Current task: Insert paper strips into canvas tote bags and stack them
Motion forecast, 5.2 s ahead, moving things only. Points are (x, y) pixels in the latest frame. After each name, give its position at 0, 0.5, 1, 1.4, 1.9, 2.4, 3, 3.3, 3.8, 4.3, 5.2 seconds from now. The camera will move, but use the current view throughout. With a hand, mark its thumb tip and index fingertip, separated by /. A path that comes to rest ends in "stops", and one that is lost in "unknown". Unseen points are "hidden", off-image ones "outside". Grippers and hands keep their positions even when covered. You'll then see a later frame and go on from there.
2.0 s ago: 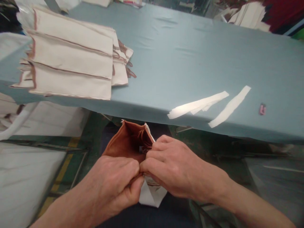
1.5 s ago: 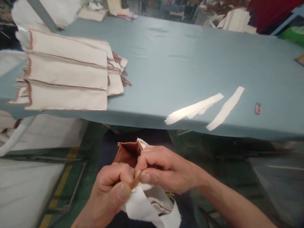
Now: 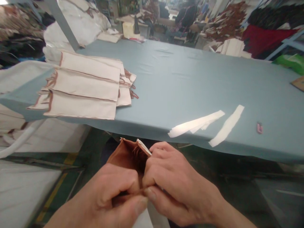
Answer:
cream canvas tote bag with brown lining: (138, 177) (140, 197) (117, 199) (132, 212) (129, 204) (137, 200) (129, 197) (128, 198) (127, 208) (124, 209) (126, 200)
right hand: (142, 188)/(152, 201) (159, 164)/(149, 167) (145, 166)/(144, 180) (145, 172)/(147, 188) (137, 166)/(142, 172) (138, 174)/(147, 171) (128, 176)/(142, 171) (127, 172)/(140, 170) (127, 184)/(139, 176) (126, 186)/(130, 186) (131, 172)/(130, 179)

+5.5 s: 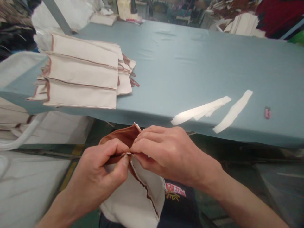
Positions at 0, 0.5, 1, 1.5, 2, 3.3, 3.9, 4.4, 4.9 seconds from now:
cream canvas tote bag with brown lining: (133, 179) (135, 178) (133, 180) (133, 180) (130, 179) (123, 186) (122, 186) (123, 188) (125, 186)
right hand: (134, 149)/(138, 157) (140, 148)/(138, 156) (134, 145)/(134, 151) (128, 150)/(130, 148) (129, 152)/(132, 156) (126, 156)/(130, 163) (123, 159)/(129, 159) (124, 164)/(131, 163) (128, 166)/(135, 169)

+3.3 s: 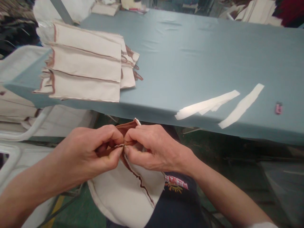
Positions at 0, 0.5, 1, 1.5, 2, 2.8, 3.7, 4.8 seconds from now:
cream canvas tote bag with brown lining: (127, 174) (127, 175) (128, 176) (130, 174) (134, 167) (134, 171) (143, 163) (137, 157)
right hand: (130, 147)/(134, 153) (127, 150)/(134, 150) (129, 153)/(135, 153) (133, 156)/(140, 159) (143, 145)/(142, 153) (143, 147)/(143, 155) (147, 155)/(146, 163) (154, 147)/(162, 149)

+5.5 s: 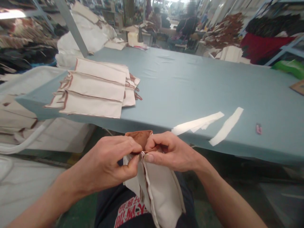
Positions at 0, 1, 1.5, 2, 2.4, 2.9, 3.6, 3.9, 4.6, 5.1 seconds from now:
cream canvas tote bag with brown lining: (153, 177) (158, 173) (154, 170) (147, 171) (144, 168) (145, 168) (146, 166) (145, 167) (141, 170) (141, 171)
left hand: (134, 150)/(138, 157) (136, 143)/(136, 151) (136, 145)/(137, 156) (132, 151)/(133, 159) (132, 151)/(134, 159) (135, 152)/(137, 163) (139, 154)/(140, 163) (137, 157)/(136, 165) (131, 155)/(131, 167) (133, 156)/(128, 170)
right hand: (140, 164)/(153, 161) (142, 149)/(152, 151) (142, 151)/(148, 152) (137, 149)/(142, 149) (137, 147)/(138, 152) (144, 146)/(146, 155) (148, 146)/(147, 152) (145, 154)/(145, 155) (143, 152)/(142, 157) (139, 154)/(140, 160)

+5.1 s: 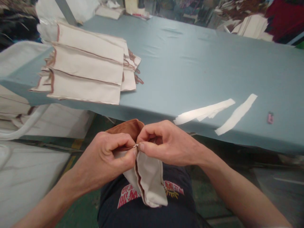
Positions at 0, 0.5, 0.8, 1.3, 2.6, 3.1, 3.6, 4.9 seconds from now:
left hand: (134, 148)/(128, 163) (135, 144)/(132, 157) (139, 147)/(129, 161) (135, 148)/(131, 161) (125, 151)/(121, 166) (131, 153)/(135, 160) (121, 154)/(119, 168) (127, 162)/(132, 170)
right hand: (141, 146)/(141, 152) (145, 142)/(144, 145) (146, 145)/(147, 148) (136, 146)/(144, 150) (137, 162)/(138, 166) (135, 158)/(140, 163) (136, 156)/(138, 162) (141, 164)/(140, 170)

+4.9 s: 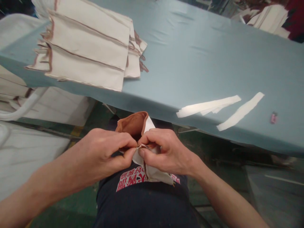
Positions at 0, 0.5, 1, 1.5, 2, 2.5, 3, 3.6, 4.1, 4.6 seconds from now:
cream canvas tote bag with brown lining: (142, 151) (142, 148) (143, 145) (144, 139) (145, 139) (143, 143) (143, 144) (142, 145) (147, 143) (151, 139)
left hand: (129, 147)/(133, 155) (123, 144)/(121, 158) (121, 134)/(126, 137) (141, 148)/(142, 153) (138, 143)/(133, 156) (139, 153)/(136, 162) (136, 155)/(133, 166) (139, 157)/(134, 163) (151, 151)/(144, 157) (145, 139)/(142, 145)
right hand: (143, 151)/(141, 155) (144, 150)/(147, 155) (141, 163)/(145, 167) (148, 152)/(150, 156) (148, 150)/(153, 154) (147, 155)/(149, 160) (146, 157)/(150, 164) (145, 162)/(153, 165) (149, 148)/(154, 153) (152, 140)/(154, 143)

